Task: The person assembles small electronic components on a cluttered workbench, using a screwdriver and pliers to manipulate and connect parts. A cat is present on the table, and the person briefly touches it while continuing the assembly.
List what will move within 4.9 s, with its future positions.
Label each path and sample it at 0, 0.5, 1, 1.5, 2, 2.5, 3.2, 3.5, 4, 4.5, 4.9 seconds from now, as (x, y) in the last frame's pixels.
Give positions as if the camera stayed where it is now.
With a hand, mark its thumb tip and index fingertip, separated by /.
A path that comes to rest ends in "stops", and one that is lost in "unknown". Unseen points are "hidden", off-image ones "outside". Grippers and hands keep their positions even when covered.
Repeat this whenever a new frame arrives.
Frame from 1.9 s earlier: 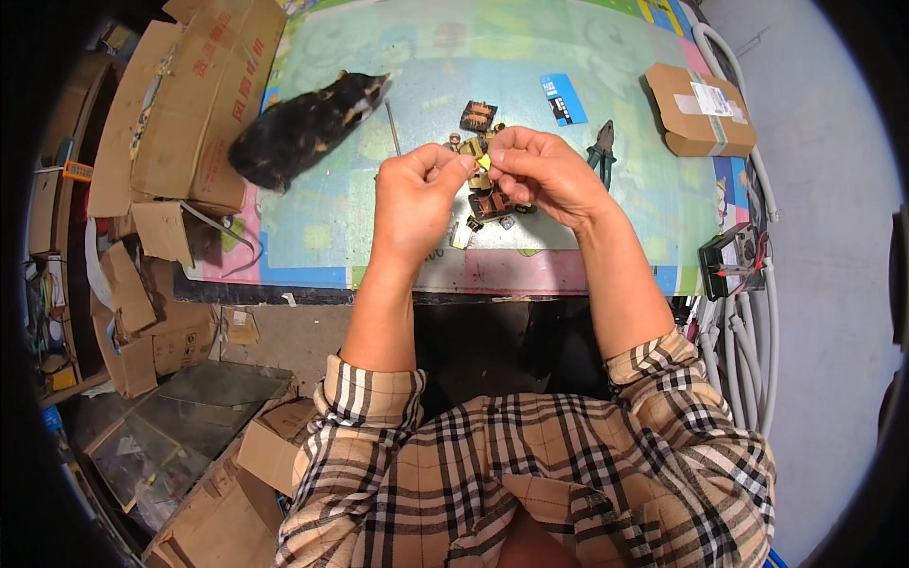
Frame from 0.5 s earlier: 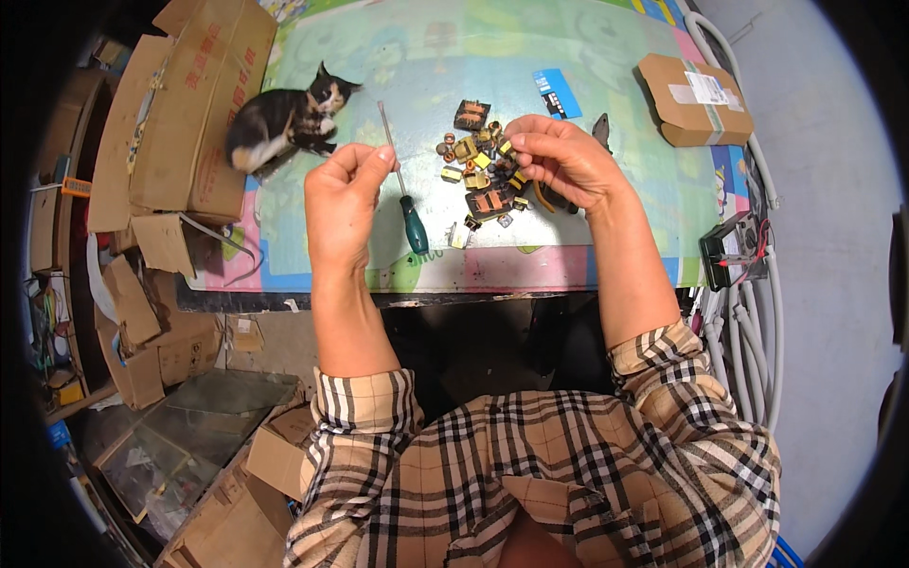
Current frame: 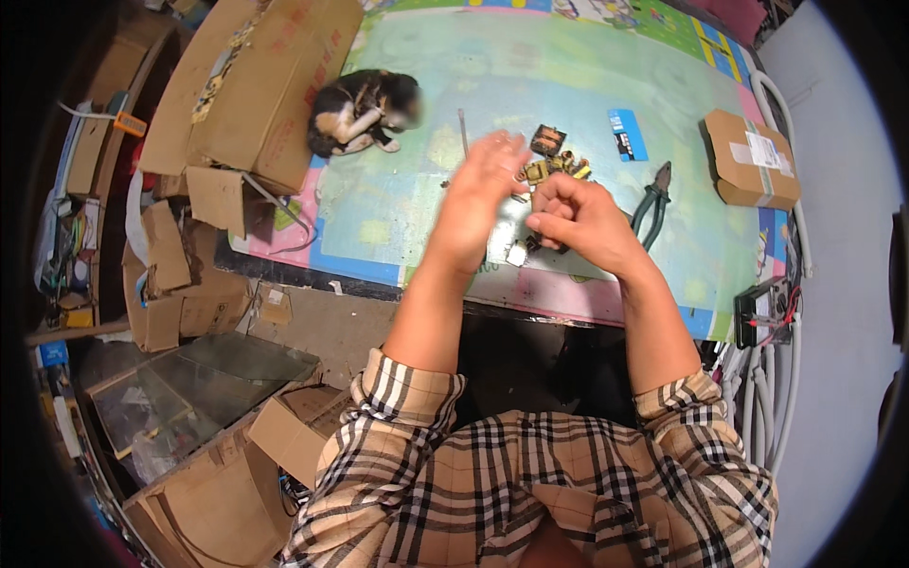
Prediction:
small wire-wound ferrite ring: (530, 219) (548, 201) (555, 202) (570, 192) (575, 196) (581, 180) (550, 191) (547, 188) (547, 193) (547, 198) (556, 189)
thin copper wire: (510, 180) (536, 199) (530, 188) (535, 187) (513, 182) (518, 198) (539, 189) stops
left hand: (508, 154)/(516, 138) (540, 204)/(530, 203) (528, 194)/(518, 199) (530, 193)/(521, 198) (506, 182)/(499, 190) (509, 200)/(497, 209) (545, 191)/(542, 153) (525, 177)/(520, 151) (536, 196)/(536, 194) (537, 197)/(536, 196) (530, 190)/(527, 195)
right hand: (536, 214)/(544, 212) (553, 197)/(553, 198) (569, 189)/(558, 192) (580, 193)/(573, 185) (578, 201)/(566, 181) (588, 181)/(575, 168) (558, 195)/(552, 166) (559, 192)/(553, 150) (560, 190)/(554, 155) (551, 203)/(550, 191) (566, 181)/(546, 180)

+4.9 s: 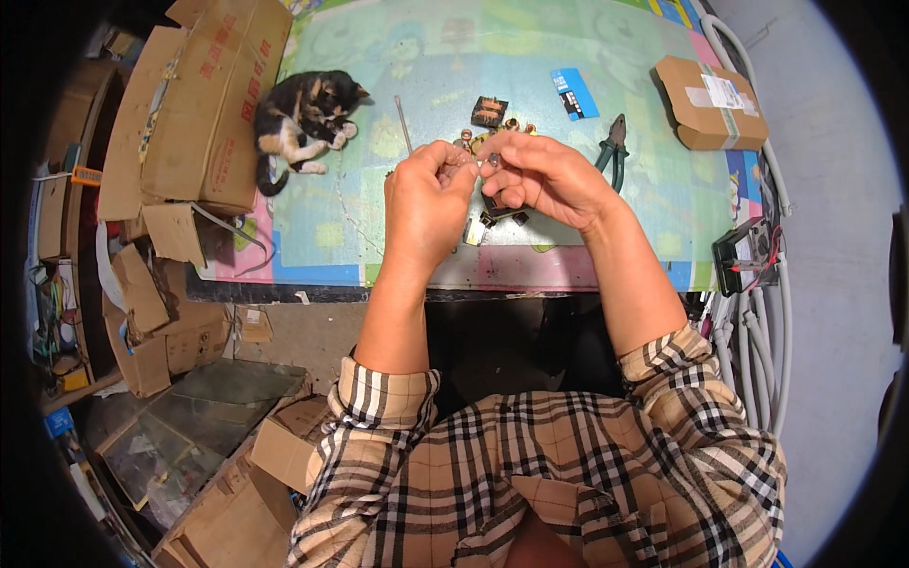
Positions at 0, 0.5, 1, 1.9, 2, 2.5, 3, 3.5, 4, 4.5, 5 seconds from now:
small wire-wound ferrite ring: (494, 160) (500, 161) (493, 161) (504, 142) (506, 139) (507, 148) (519, 140) (527, 143) (545, 118) (541, 122) (542, 127)
thin copper wire: (474, 165) (471, 165) (471, 165) (446, 153) (443, 152) (440, 154) (437, 152) (433, 152) (431, 147) (409, 146) (399, 140)
left hand: (468, 166)/(466, 172) (466, 169)/(463, 173) (468, 168)/(467, 167) (440, 157)/(439, 160) (437, 157)/(436, 159) (432, 157)/(432, 159) (429, 157)/(427, 161) (424, 156)/(423, 159) (417, 155)/(416, 158) (400, 148)/(399, 150) (384, 146)/(384, 146)
right hand: (503, 150)/(483, 153) (509, 145)/(495, 155) (503, 154)/(497, 157) (513, 136)/(508, 140) (512, 138)/(509, 139) (512, 145)/(512, 157) (528, 135)/(525, 139) (534, 137)/(526, 134) (556, 116)/(544, 114) (552, 117)/(542, 121) (550, 119)/(544, 121)

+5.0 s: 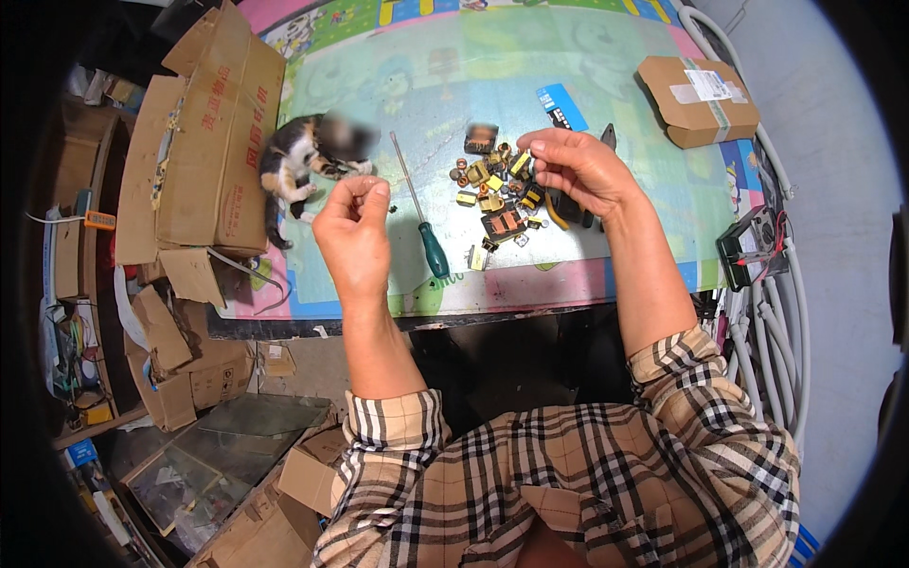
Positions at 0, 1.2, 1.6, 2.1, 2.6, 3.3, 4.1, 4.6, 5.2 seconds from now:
small wire-wound ferrite ring: (530, 149) (532, 149) (476, 201) (486, 187) (491, 179) (501, 178) (511, 168) (514, 171) (539, 159)
thin copper wire: (395, 177) (409, 174) (438, 169) (466, 192) (472, 184) (466, 184) (454, 179) (459, 182) (451, 181)
left hand: (382, 184)/(382, 185) (396, 189)/(401, 202) (452, 178)/(460, 167) (479, 195)/(474, 207) (470, 191)/(466, 205) (457, 188)/(456, 199) (446, 187)/(443, 196) (449, 187)/(446, 199) (444, 187)/(440, 203)
right hand: (536, 141)/(531, 143) (533, 150)/(537, 158) (484, 202)/(498, 205) (491, 183)/(499, 188) (501, 173)/(491, 180) (508, 167)/(505, 171) (513, 163)/(523, 185) (520, 167)/(519, 177) (539, 144)/(531, 159)

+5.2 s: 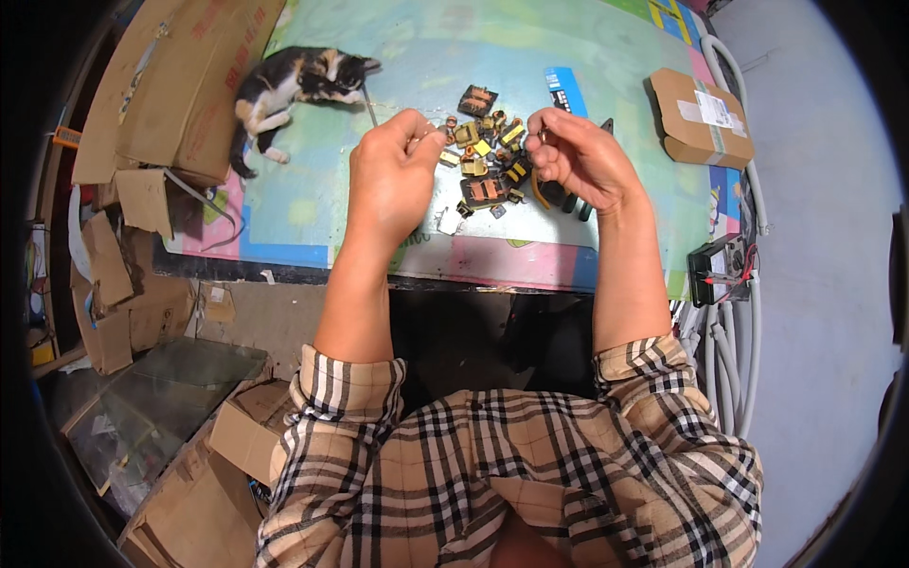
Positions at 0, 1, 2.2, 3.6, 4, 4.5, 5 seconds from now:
small wire-wound ferrite ring: (541, 132) (541, 142) (453, 182) (490, 145) (488, 148) (491, 145) (500, 140)
thin copper wire: (446, 133) (398, 125) (423, 125) (468, 143) (477, 143) (473, 136) (470, 131)
left hand: (436, 138)/(428, 155) (395, 124)/(395, 138) (415, 113)/(412, 121) (467, 149)/(458, 118) (477, 144)/(472, 155) (468, 137)/(464, 144) (460, 132)/(459, 140)
right hand: (546, 117)/(534, 130) (548, 136)/(538, 131) (457, 186)/(462, 182) (490, 153)/(490, 132) (494, 151)/(493, 127) (497, 147)/(494, 121) (504, 142)/(503, 121)

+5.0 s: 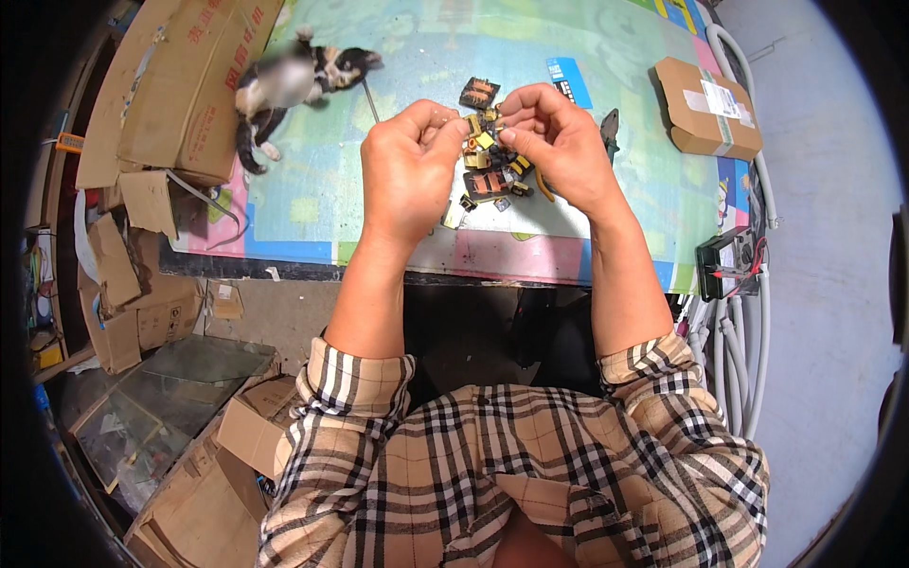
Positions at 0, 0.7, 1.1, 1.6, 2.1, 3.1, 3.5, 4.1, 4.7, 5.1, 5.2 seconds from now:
small wire-wound ferrite ring: (501, 132) (508, 127) (510, 128) (509, 130) (513, 123) (525, 120) (529, 116) (533, 118) (529, 135) (532, 128) (497, 142)
thin copper wire: (470, 124) (460, 122) (473, 130) (468, 130) (454, 125) (429, 119) (403, 112) (394, 112) (350, 115) (403, 123) (441, 134)
left hand: (460, 124)/(459, 133) (456, 125)/(456, 135) (462, 132)/(461, 142) (460, 133)/(454, 143) (445, 127)/(442, 138) (421, 118)/(419, 128) (395, 112)/(393, 123) (387, 110)/(386, 122) (341, 110)/(341, 123) (395, 113)/(399, 132) (425, 113)/(434, 128)
right hand: (506, 134)/(505, 112) (515, 126)/(498, 121) (522, 117)/(514, 117) (527, 117)/(519, 119) (531, 114)/(510, 116) (528, 110)/(523, 123) (531, 110)/(533, 128) (544, 104)/(535, 111) (538, 125)/(533, 128) (529, 119)/(527, 123) (504, 137)/(501, 141)

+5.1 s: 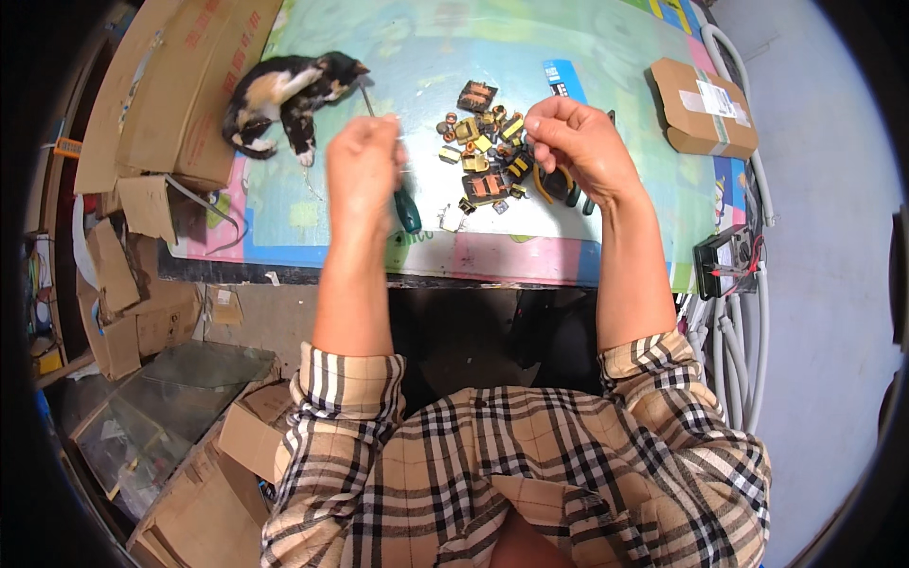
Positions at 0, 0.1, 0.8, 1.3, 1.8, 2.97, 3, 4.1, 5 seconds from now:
small wire-wound ferrite ring: (528, 131) (493, 145) (484, 157) (505, 135) (491, 145) (482, 152) (482, 153) (498, 152) (487, 143)
thin copper wire: (401, 128) (439, 138) (478, 150) (467, 140) (471, 139) (447, 130) (447, 130) (479, 151) (458, 138)
left hand: (392, 117)/(397, 137) (423, 117)/(431, 132) (476, 165)/(480, 146) (462, 143)/(461, 155) (487, 142)/(475, 127) (434, 122)/(440, 123) (432, 122)/(438, 123) (480, 150)/(460, 170) (449, 138)/(441, 166)
right hand: (526, 122)/(523, 126) (501, 140)/(498, 143) (489, 158)/(491, 173) (510, 128)/(500, 140) (484, 149)/(495, 151) (484, 154)/(484, 148) (485, 155)/(484, 149) (507, 157)/(500, 141) (493, 139)/(493, 146)

